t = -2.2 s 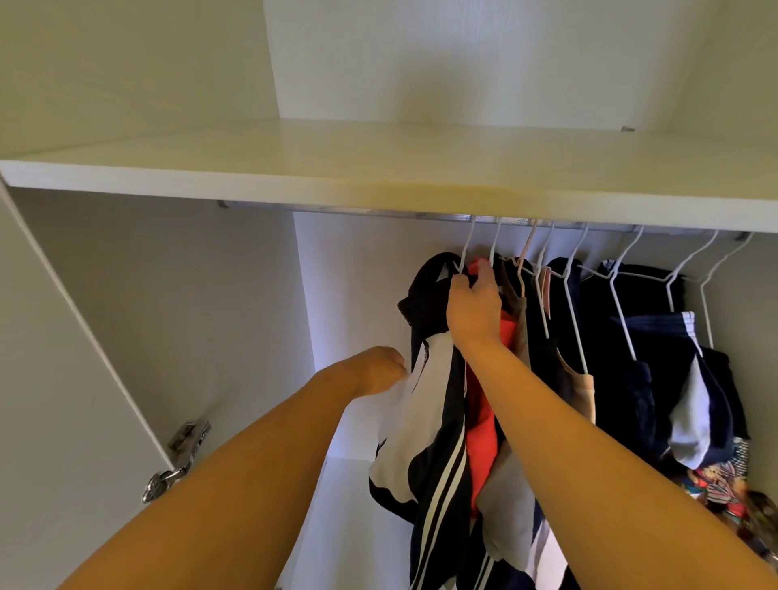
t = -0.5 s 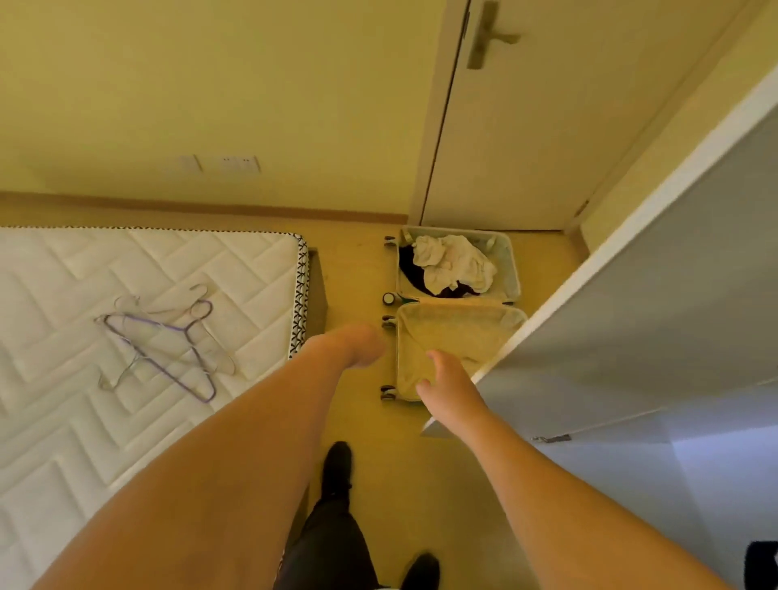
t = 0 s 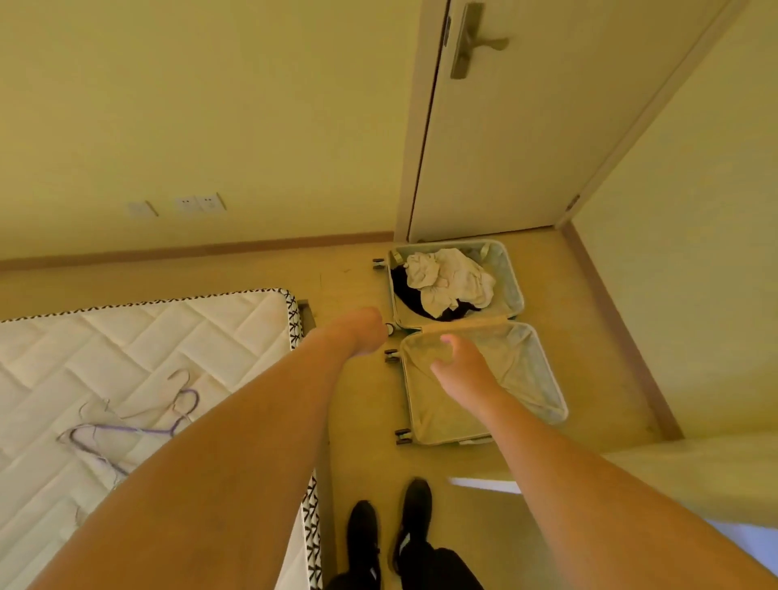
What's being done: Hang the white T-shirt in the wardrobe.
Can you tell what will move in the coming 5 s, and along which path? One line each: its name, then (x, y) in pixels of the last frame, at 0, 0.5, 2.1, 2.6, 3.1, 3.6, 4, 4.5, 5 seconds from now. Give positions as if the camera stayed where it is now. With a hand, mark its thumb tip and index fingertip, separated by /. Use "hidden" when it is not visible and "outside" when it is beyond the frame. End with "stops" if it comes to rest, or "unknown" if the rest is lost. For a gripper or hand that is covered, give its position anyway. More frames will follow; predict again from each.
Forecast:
white T-shirt: (449, 280) (449, 280) (436, 293) (431, 273) (324, 253) (202, 349) (209, 362) (243, 353) (234, 350)
pale pink hanger: (152, 411) (152, 411) (152, 411) (152, 411) (152, 411) (152, 411) (152, 411) (188, 424) (156, 402)
left hand: (365, 328)/(365, 334) (424, 235)/(421, 241) (423, 290)/(417, 296) (411, 263)/(417, 264) (282, 244)/(291, 234) (164, 343)/(177, 340) (169, 354)/(175, 349) (184, 392)/(186, 391) (160, 342)/(159, 365)
right hand: (437, 359)/(440, 331) (461, 261)/(468, 250) (450, 271)/(441, 275) unknown

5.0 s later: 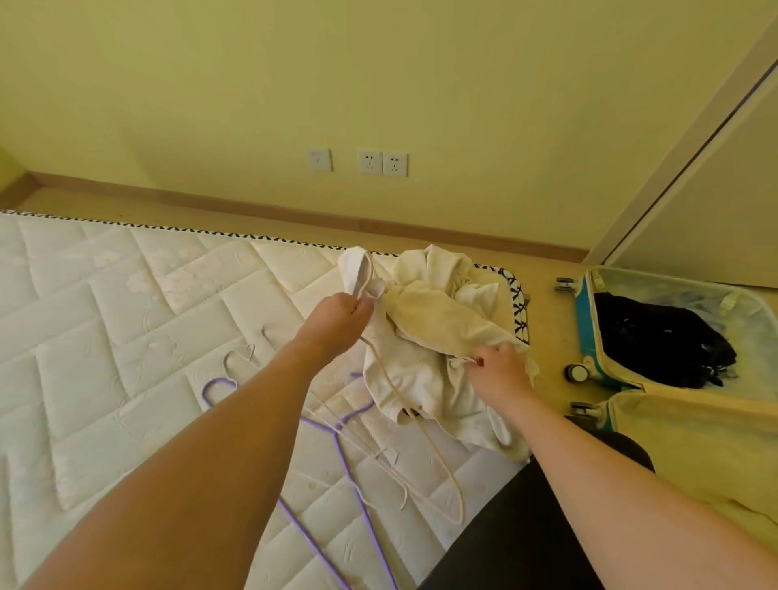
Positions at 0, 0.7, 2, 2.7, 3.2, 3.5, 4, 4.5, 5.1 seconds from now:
white T-shirt: (438, 341) (440, 340) (459, 347) (469, 340) (485, 348) (500, 349) (590, 319) outside outside
pale pink hanger: (359, 389) (352, 339) (432, 286) (464, 267) (463, 276) (539, 162) (675, 92) outside hidden
left hand: (369, 294)/(356, 329) (372, 279)/(363, 313) (445, 208)/(431, 244) (471, 201)/(449, 243) (511, 191)/(494, 236) (534, 269)/(557, 238) (513, 308)/(537, 248) outside unknown
right hand: (469, 359)/(473, 367) (472, 367)/(499, 325) (559, 295)/(555, 285) (597, 263)/(582, 256) (573, 278)/(575, 295) (592, 214)/(608, 262) (756, 171)/(768, 234) outside unknown

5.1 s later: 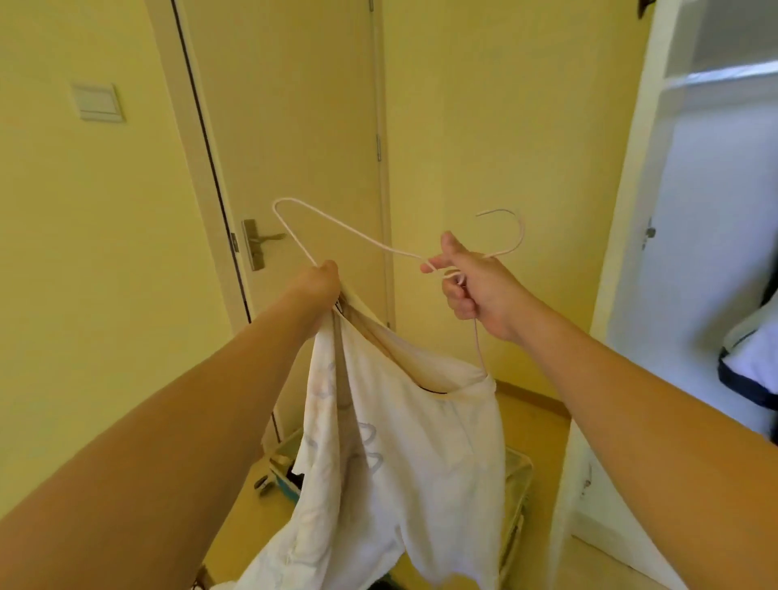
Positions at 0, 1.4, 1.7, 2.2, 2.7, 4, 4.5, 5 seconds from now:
black and white jacket: (754, 353) (754, 353) (754, 353) (754, 353) (754, 353) outside outside outside
white T-shirt: (395, 456) outside outside outside outside outside outside outside
pale pink hanger: (407, 286) outside outside outside outside outside outside outside
left hand: (328, 267)/(340, 287) outside outside outside outside outside outside outside
right hand: (439, 238)/(422, 269) outside outside outside outside outside outside outside

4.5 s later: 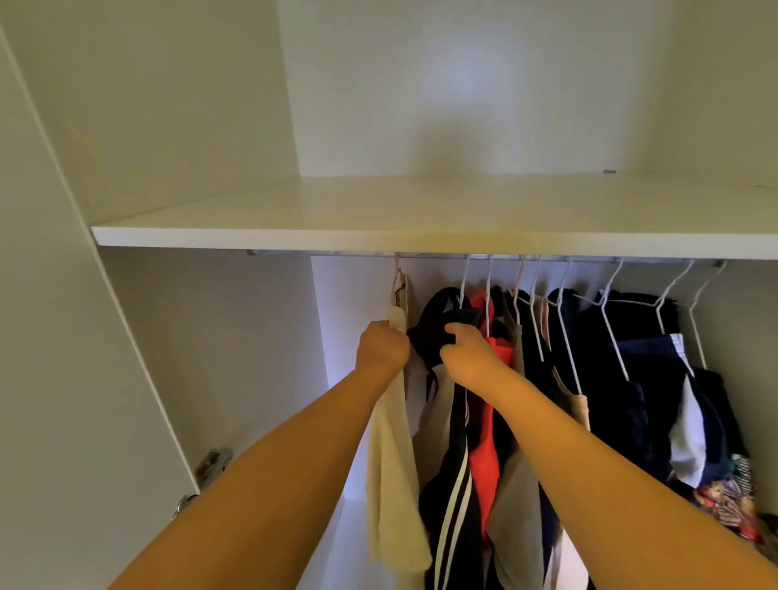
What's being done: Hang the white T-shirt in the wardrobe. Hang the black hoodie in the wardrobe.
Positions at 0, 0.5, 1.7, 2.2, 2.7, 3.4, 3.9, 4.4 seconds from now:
black and white jacket: (447, 450) (453, 456) (430, 558) hidden hidden hidden hidden hidden
white T-shirt: (391, 456) (401, 471) (376, 495) hidden hidden hidden hidden hidden
left hand: (394, 334)/(394, 333) (408, 359)/(405, 360) outside unknown
right hand: (446, 349)/(449, 323) (437, 340)/(439, 314) outside unknown

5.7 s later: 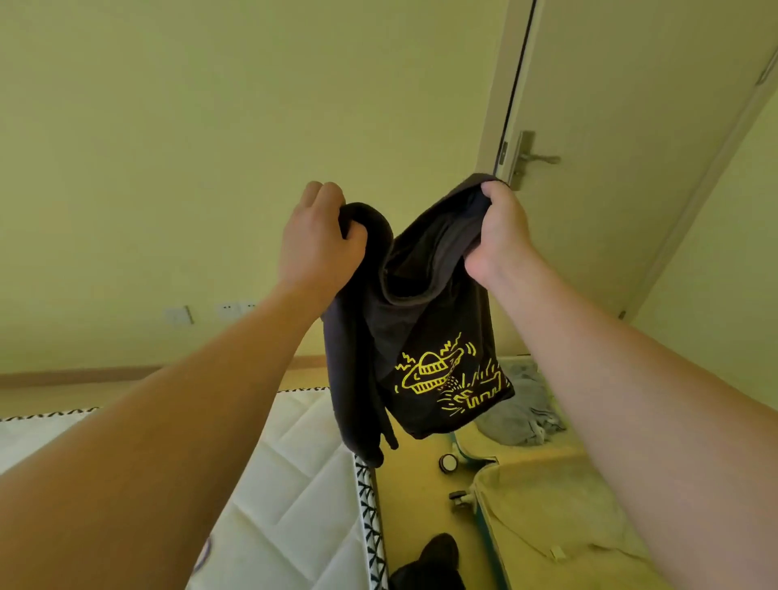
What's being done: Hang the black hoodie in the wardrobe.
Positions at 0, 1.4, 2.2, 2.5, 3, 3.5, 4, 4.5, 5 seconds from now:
black hoodie with yellow print: (413, 322) (239, 513) (253, 498) (249, 497) (269, 484) (298, 482) (315, 459) (432, 424) outside
white notched hanger: outside outside (55, 548) (149, 467) (232, 415) (295, 414) (310, 413) (431, 301) outside
left hand: (345, 223)/(337, 219) outside (151, 460)/(142, 470) (226, 408)/(217, 414) (220, 403)/(222, 415) (235, 470)/(210, 445) (202, 425)/(206, 430) (391, 258)/(373, 285) outside
right hand: (477, 187)/(461, 193) (234, 425)/(262, 423) (297, 380)/(327, 385) (279, 375)/(296, 396) (335, 356)/(350, 368) (308, 367)/(353, 383) (332, 364)/(373, 382) (478, 237)/(529, 279) outside

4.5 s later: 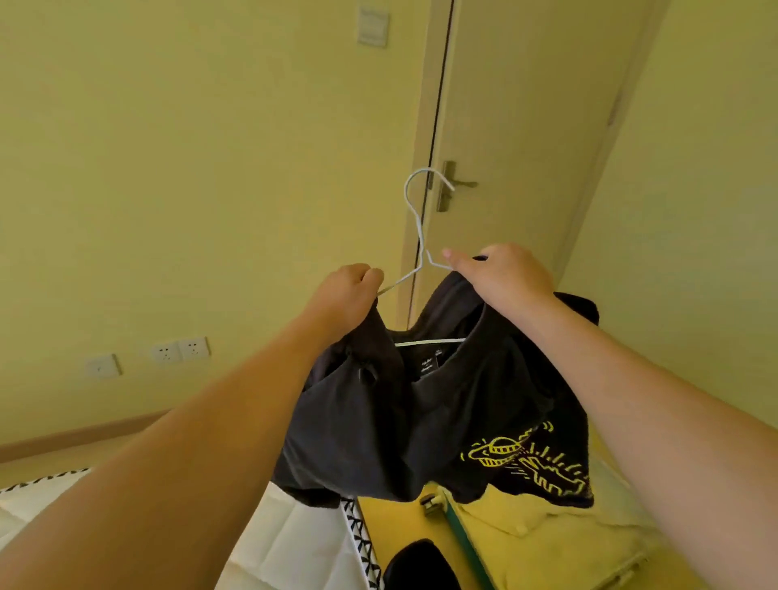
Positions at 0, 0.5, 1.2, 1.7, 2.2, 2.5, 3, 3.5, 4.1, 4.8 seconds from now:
black hoodie with yellow print: (432, 401) (687, 475) hidden hidden hidden hidden hidden hidden outside outside
white notched hanger: (425, 298) outside hidden hidden hidden hidden hidden outside outside outside
left hand: (378, 271)/(365, 294) (696, 288)/(692, 296) outside outside unknown
right hand: (448, 248)/(490, 277) outside unknown

